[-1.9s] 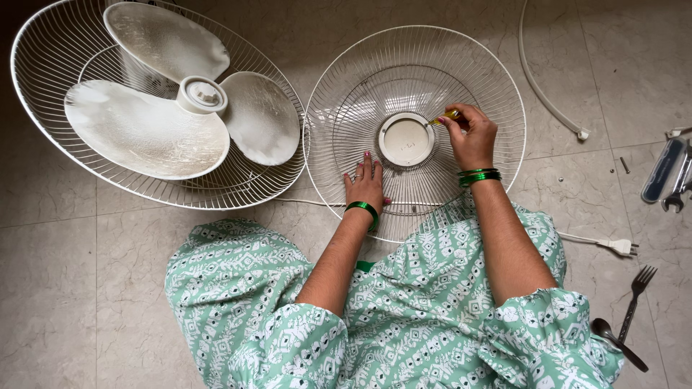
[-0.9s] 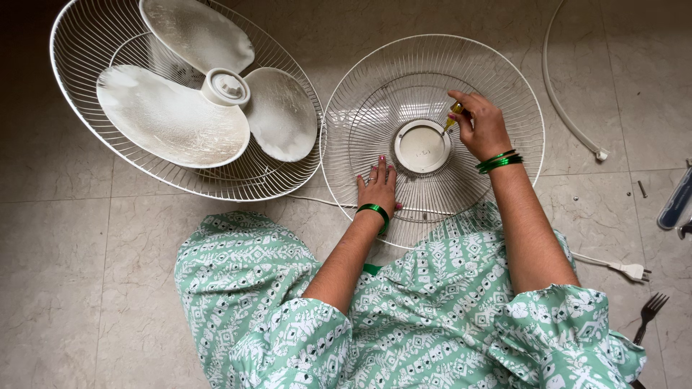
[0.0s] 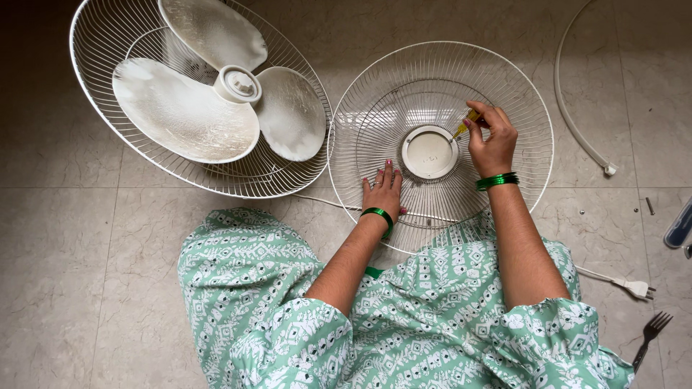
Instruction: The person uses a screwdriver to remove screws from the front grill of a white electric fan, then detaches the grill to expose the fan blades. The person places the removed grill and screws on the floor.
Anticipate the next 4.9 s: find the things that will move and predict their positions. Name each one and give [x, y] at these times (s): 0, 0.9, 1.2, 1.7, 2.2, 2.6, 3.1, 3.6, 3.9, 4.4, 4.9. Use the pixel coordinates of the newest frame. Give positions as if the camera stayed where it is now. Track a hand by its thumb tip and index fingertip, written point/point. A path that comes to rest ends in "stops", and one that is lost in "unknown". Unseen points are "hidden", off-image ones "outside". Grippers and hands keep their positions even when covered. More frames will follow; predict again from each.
right hand: [466, 120]/[470, 104] [469, 121]/[480, 112] [464, 129]/[467, 120] [477, 121]/[485, 116] [451, 125]/[463, 121] [472, 124]/[467, 114] [476, 125]/[470, 113] [480, 123]/[493, 105] [492, 118]/[492, 107] [462, 130]/[465, 112] [467, 121]/[474, 110]

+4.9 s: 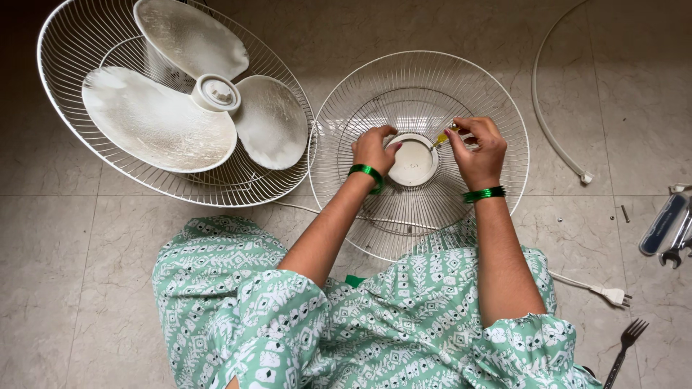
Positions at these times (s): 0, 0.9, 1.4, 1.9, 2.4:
yellow-handled screwdriver: [444, 136] [465, 132] [438, 149] stops
left hand: [400, 145]/[397, 133] [372, 190]/[376, 170] stops
right hand: [447, 131]/[454, 121] [459, 132]/[471, 117] [434, 155]/[442, 151] stops

